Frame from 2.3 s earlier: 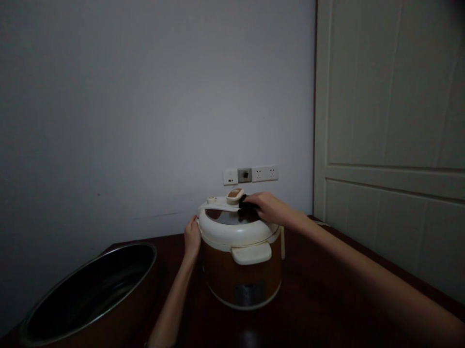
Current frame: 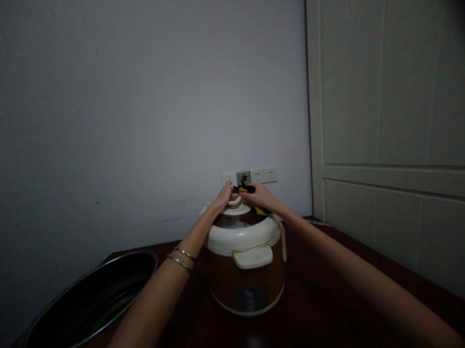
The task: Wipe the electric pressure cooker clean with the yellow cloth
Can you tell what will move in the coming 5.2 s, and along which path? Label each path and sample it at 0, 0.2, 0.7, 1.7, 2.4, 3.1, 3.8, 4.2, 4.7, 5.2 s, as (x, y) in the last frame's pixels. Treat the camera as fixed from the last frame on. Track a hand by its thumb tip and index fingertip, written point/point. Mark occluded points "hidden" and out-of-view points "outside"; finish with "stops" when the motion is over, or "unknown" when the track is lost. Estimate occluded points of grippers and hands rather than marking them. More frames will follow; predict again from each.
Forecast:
yellow cloth with black trim: (249, 193) (246, 196) (242, 201) (238, 202) (250, 219) (253, 206) (255, 208) (260, 195) (257, 204) (236, 214)
right hand: (243, 192)/(241, 190) (243, 197)/(238, 194) (244, 203)/(232, 200) (250, 204)/(233, 204) (259, 215)/(241, 216) (261, 211)/(244, 210) (263, 211)/(246, 214) (262, 197)/(249, 196) (260, 208)/(247, 208) (246, 218)/(229, 211)

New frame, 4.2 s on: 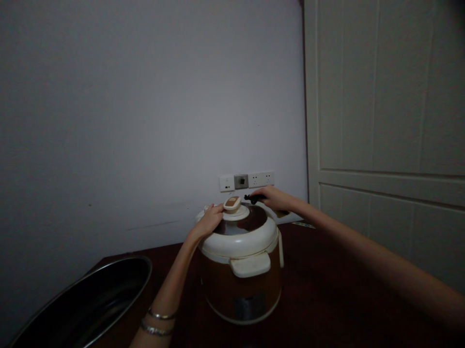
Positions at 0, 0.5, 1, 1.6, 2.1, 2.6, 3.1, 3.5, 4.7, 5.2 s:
yellow cloth with black trim: (258, 200) (255, 210) (234, 221) (199, 248) (238, 256) (209, 235) (231, 226) (234, 228) (211, 246) (207, 209)
left hand: (222, 216)/(236, 208) (222, 216)/(236, 208) (184, 218)/(192, 210) (195, 231)/(199, 228) (192, 232)/(198, 225) (192, 232)/(198, 226) (194, 232)/(200, 230) (193, 233)/(200, 226) (194, 232)/(199, 227) (183, 237)/(188, 231)
right hand: (259, 203)/(247, 201) (258, 214)/(245, 213) (244, 225)/(227, 217) (203, 249)/(204, 246) (245, 261)/(233, 257) (213, 238)/(205, 240) (203, 252)/(198, 252) (219, 261)/(214, 265) (210, 249)/(202, 254) (192, 227)/(190, 222)

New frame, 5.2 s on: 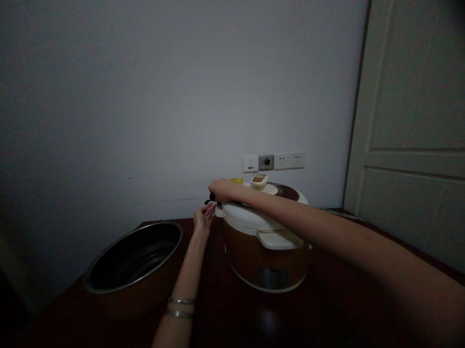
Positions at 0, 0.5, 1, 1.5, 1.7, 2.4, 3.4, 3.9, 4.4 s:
yellow cloth with black trim: (231, 185) (244, 202) (262, 177) (244, 184) (247, 185) (283, 207) (321, 225) (309, 226) (352, 242)
left hand: (208, 208)/(212, 204) (211, 205)/(214, 201) (218, 201)/(222, 196) (218, 201)/(220, 197) (221, 204)/(222, 197) stops
right hand: (216, 199)/(214, 195) (226, 234)/(224, 232) (256, 168)/(255, 171) (221, 197)/(222, 194) (223, 201)/(224, 198) (288, 214)/(273, 215) (320, 223)/(312, 217) (312, 224)/(301, 217) (338, 228)/(331, 224)

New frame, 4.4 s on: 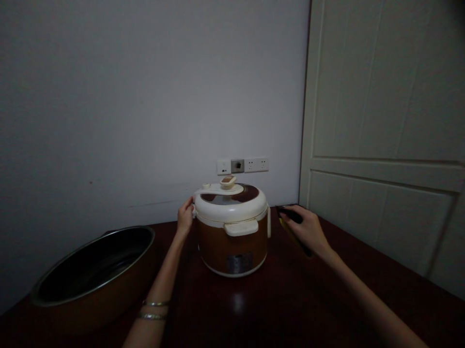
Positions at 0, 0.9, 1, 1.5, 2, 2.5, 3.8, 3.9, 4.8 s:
yellow cloth with black trim: (294, 226) (275, 262) (275, 262) (275, 262) (275, 262) (275, 262) hidden hidden hidden
white and brown pressure cooker lid: (231, 201) (231, 201) (231, 201) (231, 202) (231, 203) (231, 199) (230, 176) (230, 175) (230, 168)
left hand: (193, 206)/(195, 197) (192, 205)/(192, 198) (192, 205)/(192, 198) (192, 206)/(192, 199) (191, 205)/(191, 199) (192, 205)/(191, 199) (203, 186)/(199, 171) (204, 184)/(203, 171) (205, 176)/(204, 165)
right hand: (283, 216)/(280, 214) (236, 182)/(232, 178) (227, 185)/(224, 176) (223, 190)/(222, 182) (224, 189)/(223, 182) (223, 185)/(223, 181) (221, 167)/(223, 170) (222, 167)/(223, 169) (246, 151)/(238, 147)

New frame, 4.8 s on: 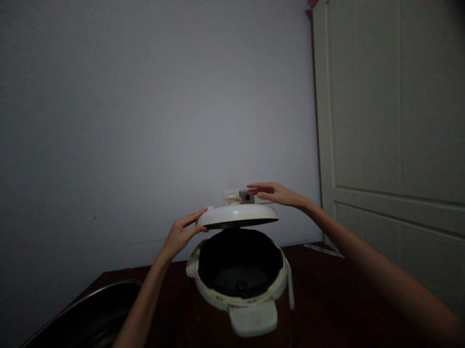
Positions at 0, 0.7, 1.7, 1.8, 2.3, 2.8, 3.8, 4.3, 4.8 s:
white and brown pressure cooker lid: (237, 216) (236, 208) (228, 192) stops
left hand: (206, 226)/(207, 210) (206, 211)/(206, 198) (207, 176)/(208, 181) stops
right hand: (255, 196)/(245, 188) (268, 206)/(257, 193) (245, 168)/(246, 175) (243, 167)/(245, 174) (241, 167)/(245, 175) (241, 167)/(246, 176) (239, 168)/(244, 172) (241, 172)/(246, 169) (268, 179)/(270, 172)

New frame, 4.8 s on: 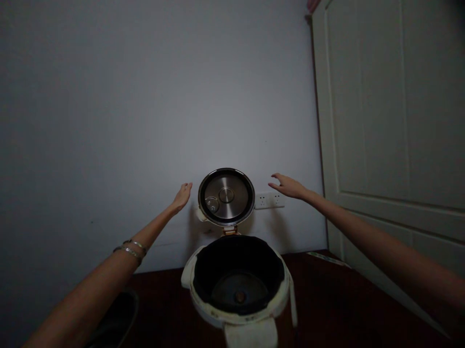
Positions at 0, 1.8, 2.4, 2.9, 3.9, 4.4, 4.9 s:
yellow cloth with black trim: hidden (323, 319) (235, 187) (220, 177) (210, 193) (211, 192) (212, 187)
left hand: (191, 183)/(191, 185) (190, 227)/(190, 224) (194, 185)/(195, 182) (211, 175)/(213, 173) stops
right hand: (269, 184)/(271, 177) (329, 316)/(297, 275) (239, 192)/(234, 178) (226, 180)/(222, 176) (215, 197)/(212, 194) (218, 193)/(214, 190) (218, 189)/(214, 187)

